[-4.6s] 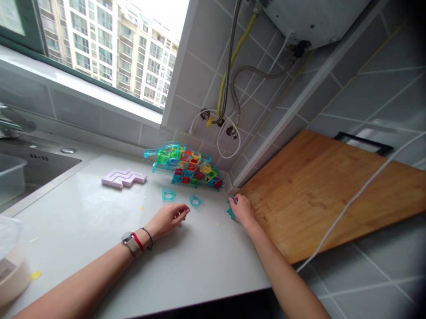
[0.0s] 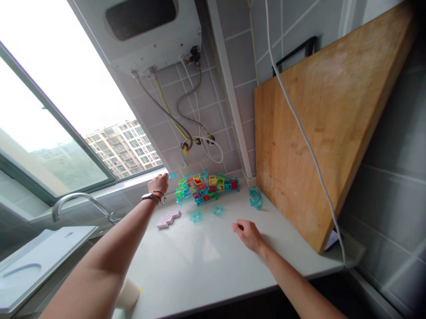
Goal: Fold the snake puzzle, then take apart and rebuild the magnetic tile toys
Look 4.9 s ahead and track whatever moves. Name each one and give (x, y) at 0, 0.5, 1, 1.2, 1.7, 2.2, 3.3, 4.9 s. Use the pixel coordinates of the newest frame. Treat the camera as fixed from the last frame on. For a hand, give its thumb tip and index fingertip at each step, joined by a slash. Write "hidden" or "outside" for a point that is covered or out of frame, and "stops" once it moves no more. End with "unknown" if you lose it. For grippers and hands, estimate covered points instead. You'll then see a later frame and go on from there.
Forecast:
wavy translucent teal track piece: (171, 176) (199, 199) (231, 221) (236, 219) (235, 218) (222, 214) (217, 218) (215, 228)
left hand: (168, 178)/(170, 179) (194, 204)/(194, 203) (228, 227)/(230, 227) (232, 226)/(234, 224) (229, 226)/(234, 222) (222, 225)/(225, 222) (222, 224)/(227, 221) (231, 232)/(233, 229)
right hand: (233, 225)/(238, 234) (234, 224)/(238, 234) (197, 278)/(194, 265) (197, 273)/(191, 265) (200, 276)/(190, 271) (207, 273)/(205, 271) (216, 257)/(220, 265) (203, 208)/(207, 211)

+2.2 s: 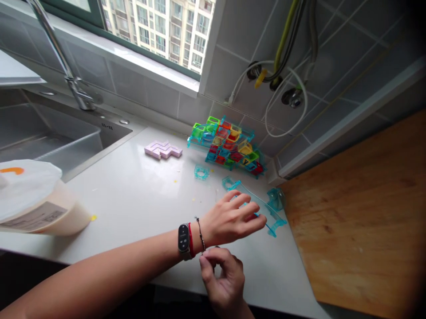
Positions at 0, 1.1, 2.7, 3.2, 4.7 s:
wavy translucent teal track piece: (258, 204) (233, 200) (212, 202) (205, 201) (205, 202)
left hand: (255, 220)/(260, 219) (245, 212)/(250, 211) (245, 224)/(249, 221) (245, 226)/(248, 223) (246, 229)/(247, 228)
right hand: (204, 261)/(204, 258) (221, 247)/(219, 256) (248, 185)/(247, 189) (232, 138)/(232, 142) (243, 143)/(246, 149)

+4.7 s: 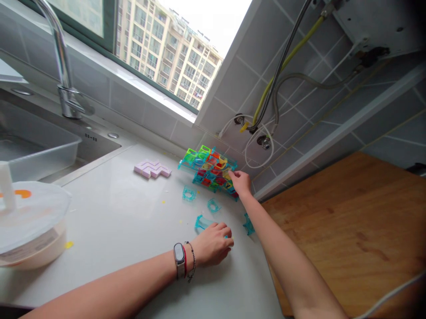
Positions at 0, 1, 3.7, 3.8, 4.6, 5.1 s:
wavy translucent teal track piece: (208, 225) (211, 226) (215, 227) (215, 227) (215, 227) (219, 225)
left hand: (230, 250)/(231, 250) (230, 251)/(230, 252) (232, 271)/(238, 254) (232, 262)/(240, 257) (236, 263)/(234, 265) (235, 264)/(233, 266)
right hand: (229, 171)/(231, 176) (253, 187)/(248, 190) (196, 303)/(192, 255) (211, 274)/(209, 235) (242, 214)/(235, 216) (227, 224)/(226, 223)

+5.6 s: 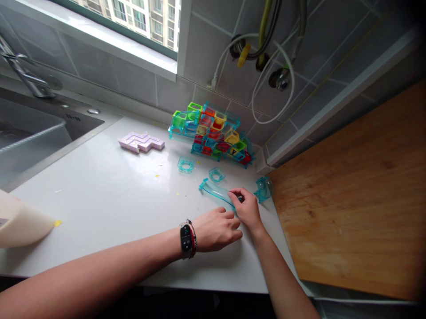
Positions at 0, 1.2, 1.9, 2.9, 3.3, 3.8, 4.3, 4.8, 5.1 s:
wavy translucent teal track piece: (219, 193) (231, 183) (230, 181) (228, 196) (224, 197) (224, 194) (223, 190) (219, 186) (218, 184)
curved translucent teal track piece: hidden hidden hidden (247, 137) (241, 135) (245, 140) (265, 151) (281, 149) (254, 174)
left hand: (235, 236)/(232, 236) (232, 215)/(243, 195) (230, 202)/(233, 188) (236, 204)/(222, 207) (235, 204)/(222, 207) (232, 202)/(224, 204) (229, 196)/(223, 196) (228, 190)/(221, 179) (221, 186)/(222, 180)
right hand: (230, 193)/(230, 194) (244, 187)/(245, 189) (260, 185)/(245, 185) (247, 144)/(246, 130) (243, 142)/(237, 133) (248, 147)/(244, 139) (272, 142)/(273, 138) (300, 141)/(303, 137) (263, 180)/(263, 181)

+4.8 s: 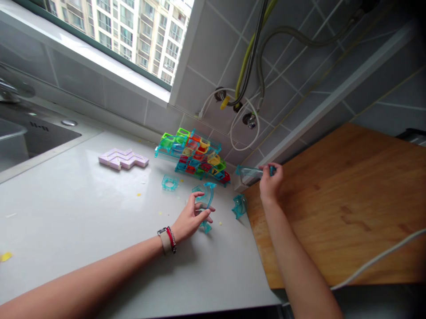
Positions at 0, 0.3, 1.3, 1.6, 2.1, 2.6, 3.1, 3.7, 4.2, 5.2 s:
wavy translucent teal track piece: (207, 206) (202, 203) (196, 197) (199, 198) (198, 201) (196, 204) (198, 210) (201, 215) (197, 210) (194, 208)
curved translucent teal track piece: (254, 173) (233, 194) (211, 211) (212, 219) (220, 219) (224, 216) (226, 221) (226, 222) (222, 217) (224, 207)
left hand: (212, 209)/(205, 198) (206, 205)/(206, 199) (213, 196)/(203, 197) (214, 198)/(209, 201) (206, 188)/(203, 198) (200, 186)/(206, 196) (206, 194)/(208, 201) (214, 200)/(212, 206) (209, 195)/(206, 200) (201, 189)/(207, 200)
right hand: (266, 168)/(268, 165) (241, 199)/(240, 199) (211, 214)/(206, 208) (212, 218)/(206, 213) (222, 211)/(221, 217) (223, 208)/(222, 212) (225, 207)/(223, 210) (224, 207)/(221, 211) (229, 203)/(224, 205) (238, 204)/(236, 207)

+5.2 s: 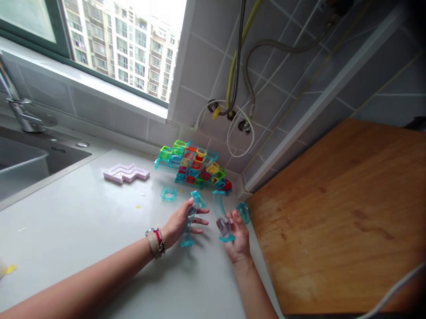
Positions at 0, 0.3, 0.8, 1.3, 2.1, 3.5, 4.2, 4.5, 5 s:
wavy translucent teal track piece: (190, 219) (191, 218) (193, 221) (193, 221) (193, 218) (192, 226) (193, 221) (193, 215) (200, 223)
curved translucent teal track piece: (222, 216) (218, 223) (214, 226) (220, 220) (224, 215) (213, 232) (227, 219) (227, 210) (216, 230)
left hand: (196, 199)/(204, 210) (194, 196)/(206, 210) (201, 200)/(209, 208) (205, 204)/(207, 209) (201, 199)/(206, 208) (207, 206)/(208, 219) (208, 206)/(207, 211) (203, 200)/(202, 205) (210, 208)/(212, 210)
right hand: (235, 213)/(235, 216) (225, 218)/(223, 211) (211, 227)/(210, 212) (216, 218)/(217, 210) (230, 210)/(225, 206) (207, 231)/(203, 239) (227, 219)/(224, 218) (241, 209)/(234, 206) (226, 213)/(219, 215)

